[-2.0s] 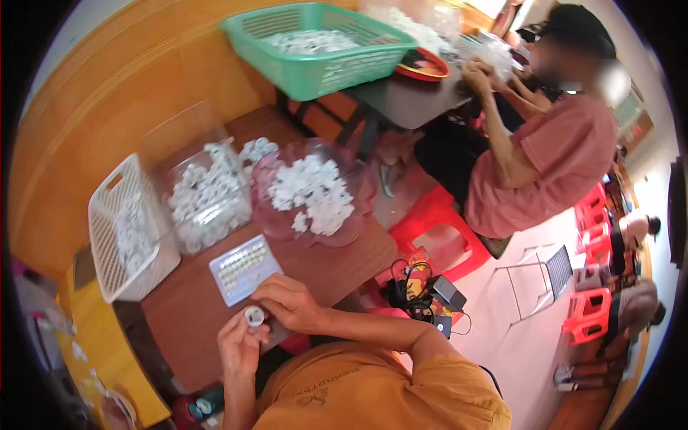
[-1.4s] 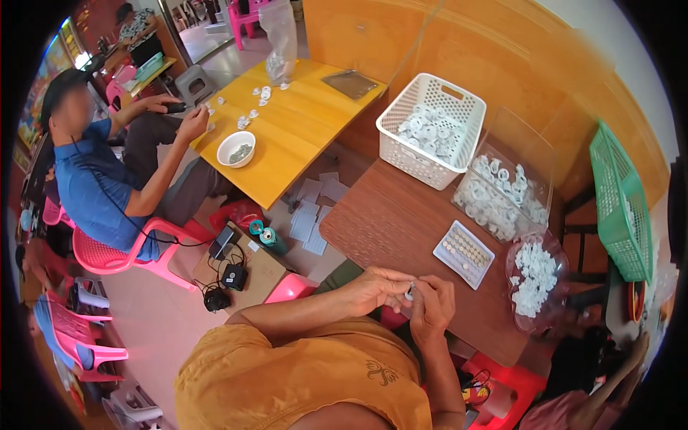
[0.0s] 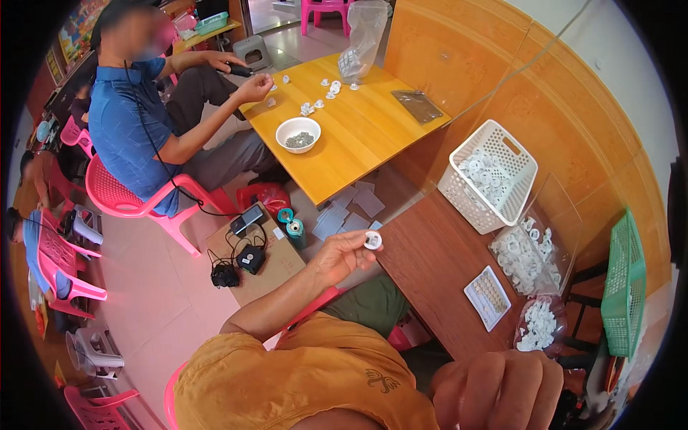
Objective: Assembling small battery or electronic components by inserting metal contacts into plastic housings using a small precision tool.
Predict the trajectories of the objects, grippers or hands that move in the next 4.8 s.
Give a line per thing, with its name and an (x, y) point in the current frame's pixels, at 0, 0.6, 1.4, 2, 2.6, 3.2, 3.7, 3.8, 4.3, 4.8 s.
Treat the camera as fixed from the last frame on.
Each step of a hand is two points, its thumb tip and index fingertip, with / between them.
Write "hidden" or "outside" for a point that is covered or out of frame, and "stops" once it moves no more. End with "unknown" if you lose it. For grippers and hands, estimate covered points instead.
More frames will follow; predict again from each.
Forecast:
round white plastic housing: (372, 240) (359, 223) (345, 205) (344, 194) (343, 194) (337, 199) (340, 197) (341, 196) (352, 194) (352, 194)
left hand: (360, 234)/(375, 234) (346, 217)/(363, 218) (331, 198)/(348, 200) (328, 187)/(346, 192) (328, 186)/(345, 190) (322, 191)/(340, 196) (327, 187)/(346, 195) (329, 185)/(349, 194) (348, 183)/(359, 191) (351, 176)/(362, 187)
right hand: outside (565, 338)/(531, 362) (360, 157)/(378, 149) (359, 154)/(384, 139) (365, 182)/(379, 171) (355, 196)/(353, 192) (362, 202)/(357, 198) (365, 202)/(361, 198) (373, 205)/(368, 200) (353, 203)/(361, 182)

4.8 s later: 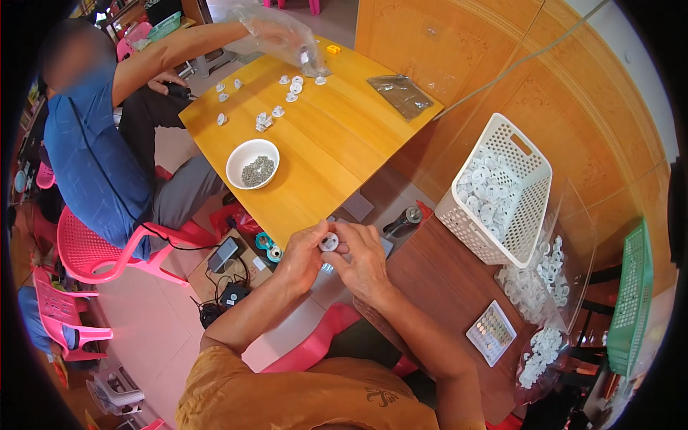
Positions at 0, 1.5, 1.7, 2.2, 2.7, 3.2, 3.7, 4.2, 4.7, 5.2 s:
round white plastic housing: (328, 242) (309, 258) (308, 257) (295, 256) (286, 261) (287, 251) (288, 251) (321, 257) (366, 272) (381, 282)
small clear-handled screwdriver: hidden hidden hidden hidden hidden (316, 160) (317, 161) (365, 261) (401, 304) (403, 312)
left hand: (323, 220)/(339, 228) (294, 251)/(312, 249) (294, 251)/(310, 248) (282, 253)/(299, 250) (273, 257)/(290, 253) (273, 244)/(289, 244) (275, 247)/(292, 243) (307, 250)/(323, 246) (361, 269)/(370, 253) (379, 287)/(385, 263)
right hand: (330, 252)/(337, 227) (317, 194)/(321, 186) (315, 188)/(317, 183) (301, 158)/(301, 151) (301, 141)/(309, 124) (337, 161)/(340, 148) (313, 169)/(326, 173) (375, 279)/(373, 275) (416, 323)/(416, 308) (402, 330)/(416, 319)

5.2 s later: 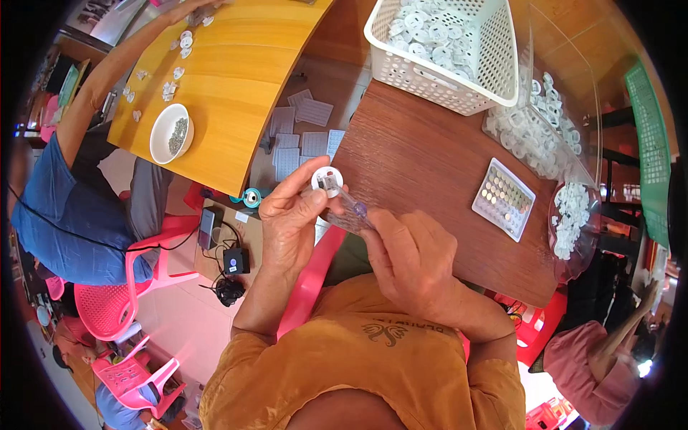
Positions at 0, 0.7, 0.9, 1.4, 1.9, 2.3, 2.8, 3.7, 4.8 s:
round white plastic housing: (327, 182) (325, 181) (329, 182) (336, 182) (349, 177) (356, 178) (355, 174) (345, 182) (349, 182)
small clear-handled screwdriver: (360, 210) (356, 208) (356, 203) (366, 198) (381, 195) (388, 194) (388, 194) (374, 204) (371, 204)
left hand: (324, 190)/(324, 158) (332, 190)/(329, 157) (335, 190)/(330, 156) (342, 188)/(338, 157) (349, 189)/(355, 157) (346, 186)/(362, 158) (356, 184)/(355, 154) (360, 196)/(345, 161) (363, 193)/(350, 163)
right hand: (374, 233)/(380, 214) (366, 229)/(370, 213) (364, 224)/(370, 210) (370, 220)/(380, 205) (391, 212)/(396, 199) (400, 210)/(404, 199) (396, 212)/(402, 200) (377, 231)/(387, 210) (371, 227)/(382, 214)

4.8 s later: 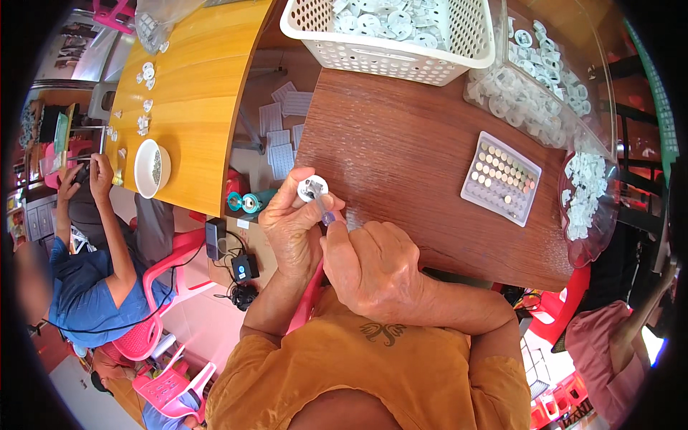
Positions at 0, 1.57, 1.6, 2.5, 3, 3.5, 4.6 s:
small clear-handled screwdriver: (327, 217) (326, 217) (326, 217) (323, 221) (365, 193) (359, 191) (361, 93)
left hand: (329, 198)/(312, 168) (328, 197)/(312, 168) (327, 197)/(312, 167) (325, 192)/(315, 166) (314, 195)/(312, 160) (312, 194)/(318, 156) (327, 197)/(331, 169)
right hand: (333, 241)/(340, 227) (332, 241)/(338, 230) (332, 241)/(338, 230) (339, 252)/(337, 238) (378, 213)/(380, 198) (379, 211)/(377, 188) (380, 117)/(380, 100)

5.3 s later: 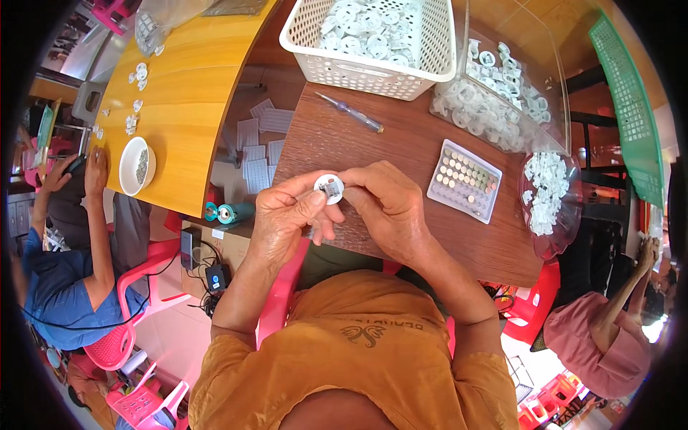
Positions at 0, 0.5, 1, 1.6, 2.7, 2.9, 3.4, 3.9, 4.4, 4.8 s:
round white plastic housing: (329, 189) (352, 189) (381, 201) (408, 214) (421, 220) (422, 221) (418, 218) (383, 203) (344, 198) (366, 209)
small clear-handled screwdriver: (350, 112) (350, 112) (350, 112) (350, 112) (350, 112) (350, 112) (350, 112) (350, 112) (341, 114) (412, 179)
silver button cell battery: (471, 199) (471, 199) (471, 199) hidden (443, 219) (441, 220) (449, 211) (456, 203) (462, 196) (462, 196)
left hand: (321, 194)/(333, 176) (336, 186)/(356, 179) (363, 193)/(384, 197) (400, 205)/(412, 205) (405, 205)/(426, 214) (406, 207)/(426, 216) (404, 202)/(426, 213) (366, 189)/(392, 196) (323, 184)/(355, 188) (350, 187)/(377, 202)
right hand: (351, 192)/(347, 183) (373, 194)/(369, 187) (403, 212)/(403, 202) (471, 205)/(473, 204) (448, 226)/(454, 224) (445, 226)/(453, 225) (468, 198)/(471, 198) (425, 172)/(431, 165) (353, 129)/(357, 120) (429, 188)/(424, 168)

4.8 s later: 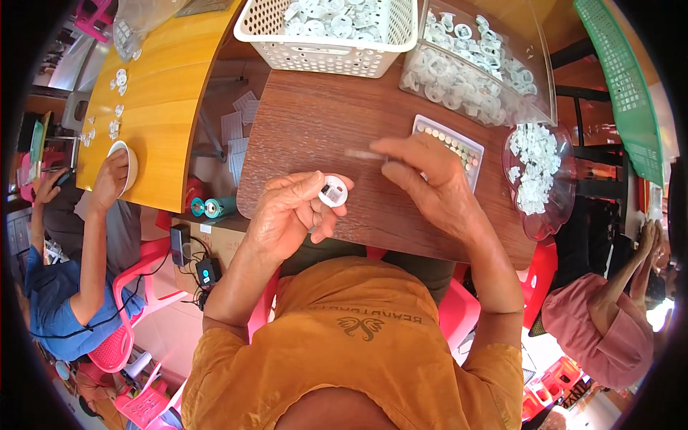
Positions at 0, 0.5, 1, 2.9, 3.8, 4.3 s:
round white plastic housing: (332, 191) (357, 205) (362, 220) (362, 231) stops
small clear-handled screwdriver: (378, 157) (387, 203) (379, 218) (410, 202) (412, 209) (407, 209)
left hand: (313, 169)/(345, 184) (344, 182)/(365, 200) (352, 194)/(361, 219) (364, 204)/(356, 233) (364, 201)/(355, 229) (366, 205)/(361, 232)
right hand: (399, 166)/(391, 146) (401, 213)/(399, 184) (400, 230)/(393, 194) (391, 240)/(402, 227) (388, 233)/(395, 207) (389, 233)/(406, 227)

